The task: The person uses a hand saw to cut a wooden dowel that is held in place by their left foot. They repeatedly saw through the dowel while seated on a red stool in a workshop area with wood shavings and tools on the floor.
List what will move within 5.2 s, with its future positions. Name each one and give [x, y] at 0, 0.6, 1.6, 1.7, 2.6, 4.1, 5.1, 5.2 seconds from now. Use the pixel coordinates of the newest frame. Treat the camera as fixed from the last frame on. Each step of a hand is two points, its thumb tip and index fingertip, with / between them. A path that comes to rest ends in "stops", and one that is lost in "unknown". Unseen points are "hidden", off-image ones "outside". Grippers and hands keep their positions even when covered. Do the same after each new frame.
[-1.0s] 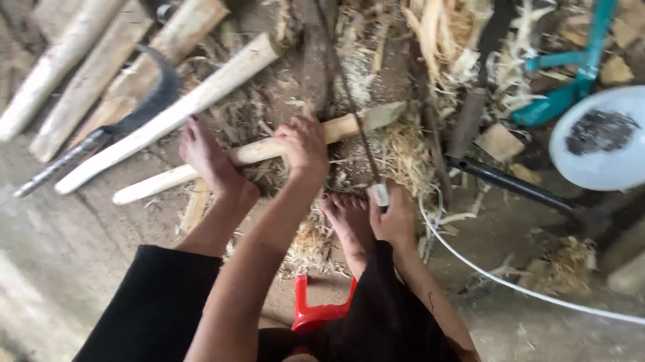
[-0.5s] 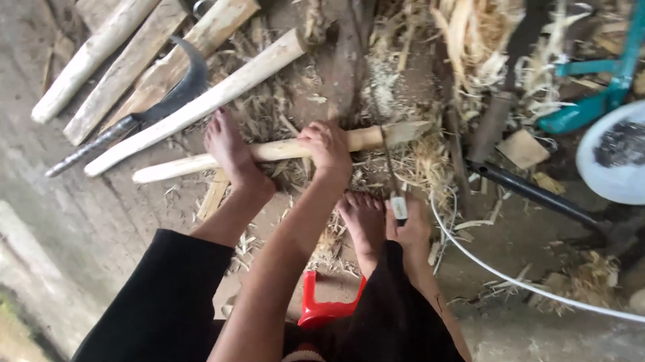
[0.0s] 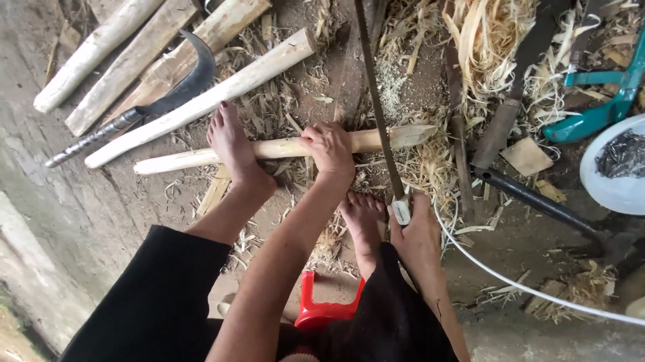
yellowish wooden dowel with pointed tip: [285, 148] [282, 148] [270, 149] [268, 145] [247, 111] stops
hand saw with black and white handle: [381, 123] [412, 174] [432, 200] [433, 198] [457, 247] [385, 139] [331, 64] [328, 67]
metal file with wooden handle: [460, 153] [460, 153] [460, 153] [460, 153] [460, 153] [460, 153] [455, 114] [453, 112]
left hand: [335, 138]/[327, 133] [339, 178]/[335, 144] [313, 208]/[309, 189] [303, 217]/[298, 197] outside [310, 223]/[314, 191] [276, 150]/[275, 143] [277, 149]/[267, 127]
right hand: [393, 218]/[404, 207] [407, 243]/[425, 233] [436, 293]/[447, 267] [433, 284]/[448, 265] [426, 314]/[430, 300] [340, 236]/[377, 210] [428, 194]/[443, 191] [390, 203]/[402, 201]

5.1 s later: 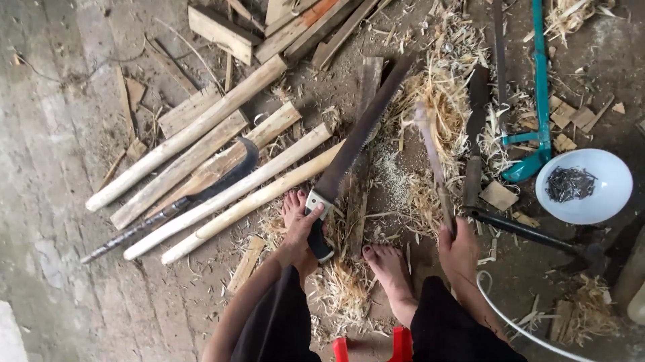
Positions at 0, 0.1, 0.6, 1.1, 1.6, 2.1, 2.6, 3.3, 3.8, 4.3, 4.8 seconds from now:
hand saw with black and white handle: [356, 143] [354, 145] [354, 144] [349, 148] [348, 174] [351, 156] [368, 167] [367, 180] [369, 183] [366, 172] outside
metal file with wooden handle: [437, 173] [435, 173] [371, 174] [380, 192] [378, 174] [358, 149] [413, 231] [373, 166] [369, 174] [445, 283] outside
left hand: [323, 203]/[318, 201] [324, 202]/[311, 191] [323, 200]/[303, 187] [328, 212]/[307, 191] [329, 221]/[307, 200] [328, 208]/[307, 188] [347, 238]/[335, 216] [360, 234]/[351, 228] [347, 239]/[343, 231] [345, 251]/[340, 259] outside
right hand: [438, 225]/[448, 223] [410, 239]/[418, 238] [394, 224]/[394, 201] [399, 234]/[408, 220] [392, 213]/[397, 198] [381, 187]/[378, 171] [426, 259]/[426, 251] [390, 198]/[391, 203] [387, 209]/[388, 206] [457, 299]/[458, 306] outside

